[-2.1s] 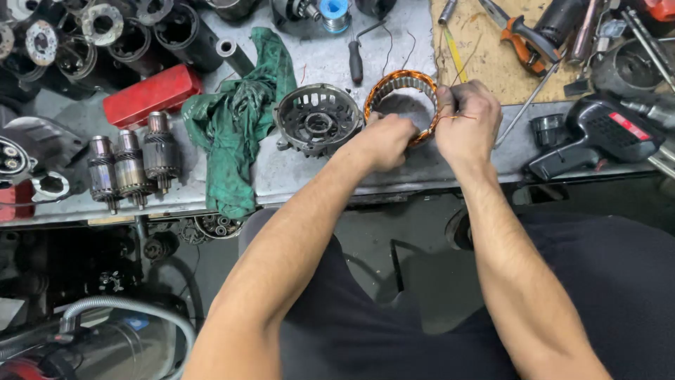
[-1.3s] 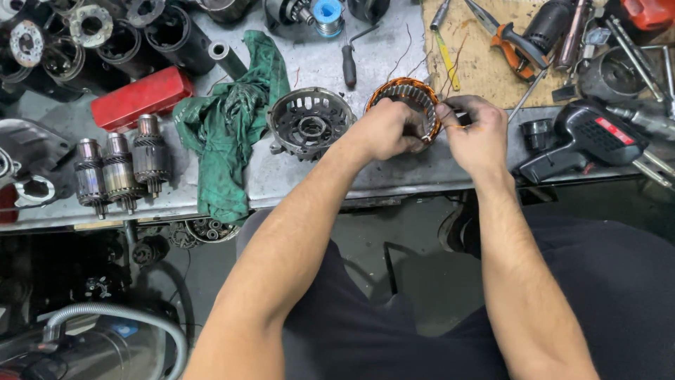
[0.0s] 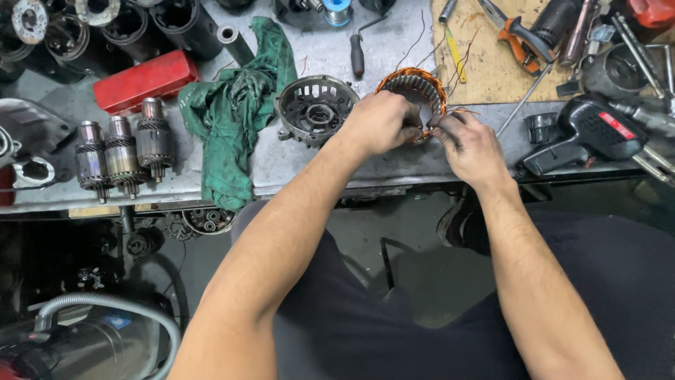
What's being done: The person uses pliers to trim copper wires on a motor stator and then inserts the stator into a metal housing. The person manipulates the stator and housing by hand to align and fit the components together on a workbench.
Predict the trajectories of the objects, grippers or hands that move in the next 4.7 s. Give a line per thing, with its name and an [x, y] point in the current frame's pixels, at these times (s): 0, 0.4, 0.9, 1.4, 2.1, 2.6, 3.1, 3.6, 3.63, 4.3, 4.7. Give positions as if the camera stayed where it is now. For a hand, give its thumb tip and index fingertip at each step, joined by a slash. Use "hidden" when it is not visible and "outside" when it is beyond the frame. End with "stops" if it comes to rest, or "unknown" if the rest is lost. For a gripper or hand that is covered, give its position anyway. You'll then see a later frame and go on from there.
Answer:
left hand: [412, 131]/[407, 127] [410, 129]/[403, 122] [418, 129]/[414, 123] [415, 132]/[408, 124] [416, 134]/[414, 135] [433, 107]/[439, 112] [433, 107]/[442, 113] [422, 125]/[422, 122] [423, 123]/[423, 122] [448, 116]/[448, 105] [454, 110]/[454, 105]
right hand: [430, 133]/[434, 129] [431, 131]/[433, 129] [427, 133]/[432, 127] [428, 132]/[431, 127] [431, 131]/[432, 123] [427, 127]/[432, 127] [425, 125]/[433, 131] [425, 127]/[429, 131] [424, 128]/[429, 131] [426, 129]/[437, 143] [434, 135]/[439, 140]

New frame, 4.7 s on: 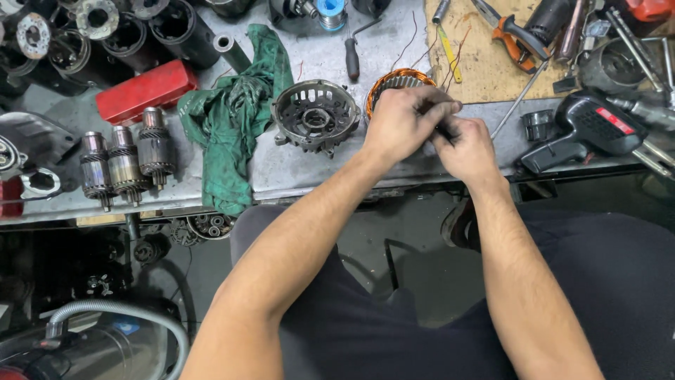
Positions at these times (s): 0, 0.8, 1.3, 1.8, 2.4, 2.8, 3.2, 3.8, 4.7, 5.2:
copper-wound motor stator: [401, 99] [411, 106] [408, 104] [405, 105] [416, 108] [412, 113] [411, 117] [409, 115] [418, 111] [418, 111]
left hand: [450, 110]/[451, 105] [423, 125]/[420, 104] [410, 139]/[407, 130] [408, 145]/[399, 139] [399, 146]/[406, 138] [430, 78]/[425, 47] [433, 86]/[431, 78] [421, 58]/[421, 63] [395, 77]/[392, 67] [383, 96]/[383, 85]
right hand: [432, 135]/[437, 140] [465, 129]/[460, 114] [463, 87]/[455, 81] [443, 88]/[443, 86] [434, 68]/[434, 72] [437, 60]/[435, 52] [438, 27]/[448, 48] [461, 11]/[458, 22] [533, 49]/[548, 38] [533, 55]/[556, 41]

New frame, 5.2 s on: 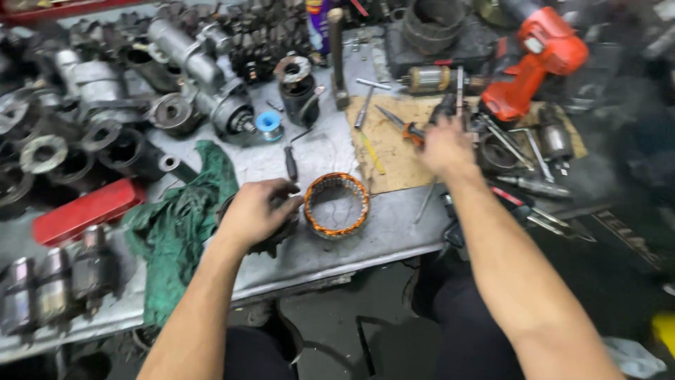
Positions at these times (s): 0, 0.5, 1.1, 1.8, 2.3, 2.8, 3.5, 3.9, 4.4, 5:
orange-handled needle-nose pliers: [409, 131] [404, 136] [413, 133] [359, 220] [322, 222] [326, 217] [328, 215] [352, 194] [325, 213] [354, 184]
left hand: [295, 203]/[296, 193] [299, 238]/[302, 210] [321, 242]/[321, 232] [341, 202]/[345, 197] [353, 209]/[351, 201] [354, 210]/[353, 203] [354, 208]/[353, 203] [350, 202]/[348, 195] [349, 198]/[347, 196] [353, 204]/[352, 200]
right hand: [417, 151]/[432, 138] [399, 150]/[406, 135] [414, 121]/[418, 108] [395, 201]/[392, 170] [377, 204]/[365, 177] [379, 213]/[374, 185] [382, 206]/[375, 185] [388, 175]/[400, 152] [384, 195]/[373, 169] [391, 163]/[400, 149]

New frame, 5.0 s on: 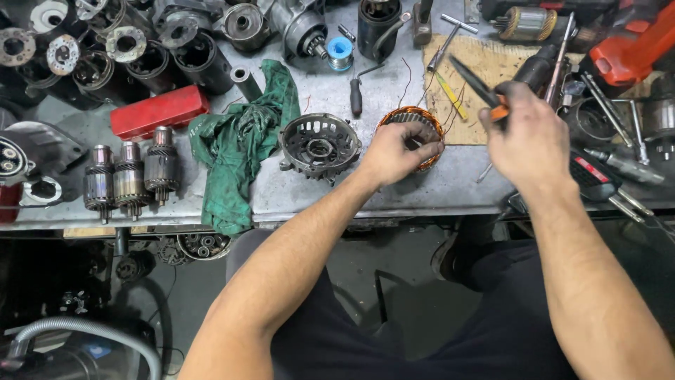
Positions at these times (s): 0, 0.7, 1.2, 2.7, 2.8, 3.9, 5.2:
copper-wound motor stator: [410, 138] [406, 139] [408, 137] [405, 139] [404, 139] [405, 138] [399, 151]
orange-handled needle-nose pliers: [494, 103] [478, 118] [471, 115] [493, 96] [481, 95] [467, 96] [478, 110]
left hand: [436, 150]/[433, 146] [457, 152]/[456, 120] [450, 161]/[454, 125] [452, 158]/[454, 107] [452, 158]/[452, 104] [450, 144]/[447, 101] [365, 153]/[386, 141]
right hand: [490, 112]/[504, 97] [495, 137]/[495, 101] [489, 130]/[485, 96] [484, 106]/[496, 84] [475, 106]/[488, 79] [466, 103]/[482, 94] [480, 121]/[481, 91]

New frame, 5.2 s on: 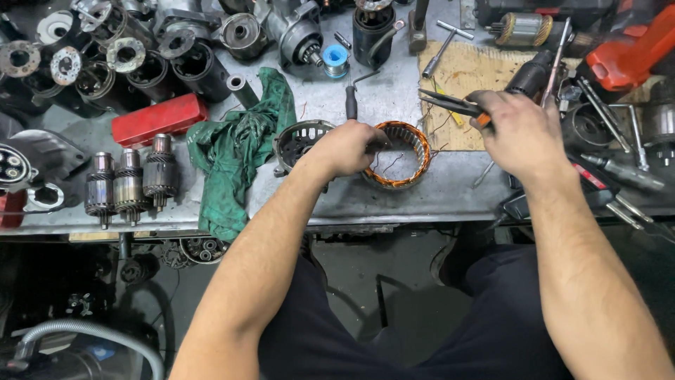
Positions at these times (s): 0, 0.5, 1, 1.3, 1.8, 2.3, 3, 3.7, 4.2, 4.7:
copper-wound motor stator: [397, 155] [398, 153] [398, 152] [399, 153] [400, 153] [399, 153] [399, 153] [399, 153] [401, 151] [414, 147]
orange-handled needle-nose pliers: [476, 113] [468, 104] [506, 75] [473, 95] [450, 89] [448, 84] [443, 83] [461, 80] [461, 125] [495, 144]
left hand: [363, 157]/[384, 145] [370, 159]/[385, 147] [371, 159]/[385, 147] [371, 160]/[384, 149] [371, 160]/[384, 151] [370, 160]/[383, 152] [371, 158]/[385, 152] [365, 161]/[382, 152] [363, 176]/[375, 165] [408, 169]/[404, 154]
right hand: [477, 124]/[479, 94] [471, 116]/[476, 91] [494, 83]/[514, 76] [466, 107]/[473, 80] [461, 100]/[453, 71] [466, 100]/[453, 60] [464, 92]/[453, 69] [456, 83]/[470, 78] [468, 138]/[470, 109] [503, 104]/[510, 106]

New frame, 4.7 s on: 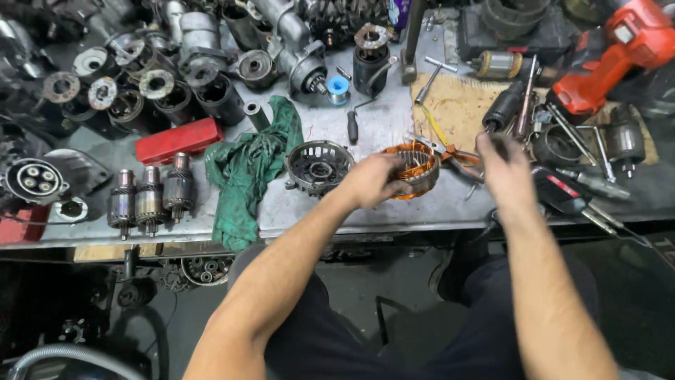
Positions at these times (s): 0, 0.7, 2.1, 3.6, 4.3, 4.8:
copper-wound motor stator: [409, 171] [420, 187] [422, 181] [427, 178] [400, 181] [399, 186]
left hand: [405, 189]/[401, 177] [412, 188]/[416, 189] [428, 171]/[429, 164] [409, 173]/[392, 160] [372, 185]/[369, 173] [391, 172]/[378, 168]
right hand: [480, 135]/[488, 138] [436, 153]/[439, 154] [443, 148]/[431, 150] [458, 155]/[449, 152] [452, 175]/[463, 160] [470, 158]/[478, 153]

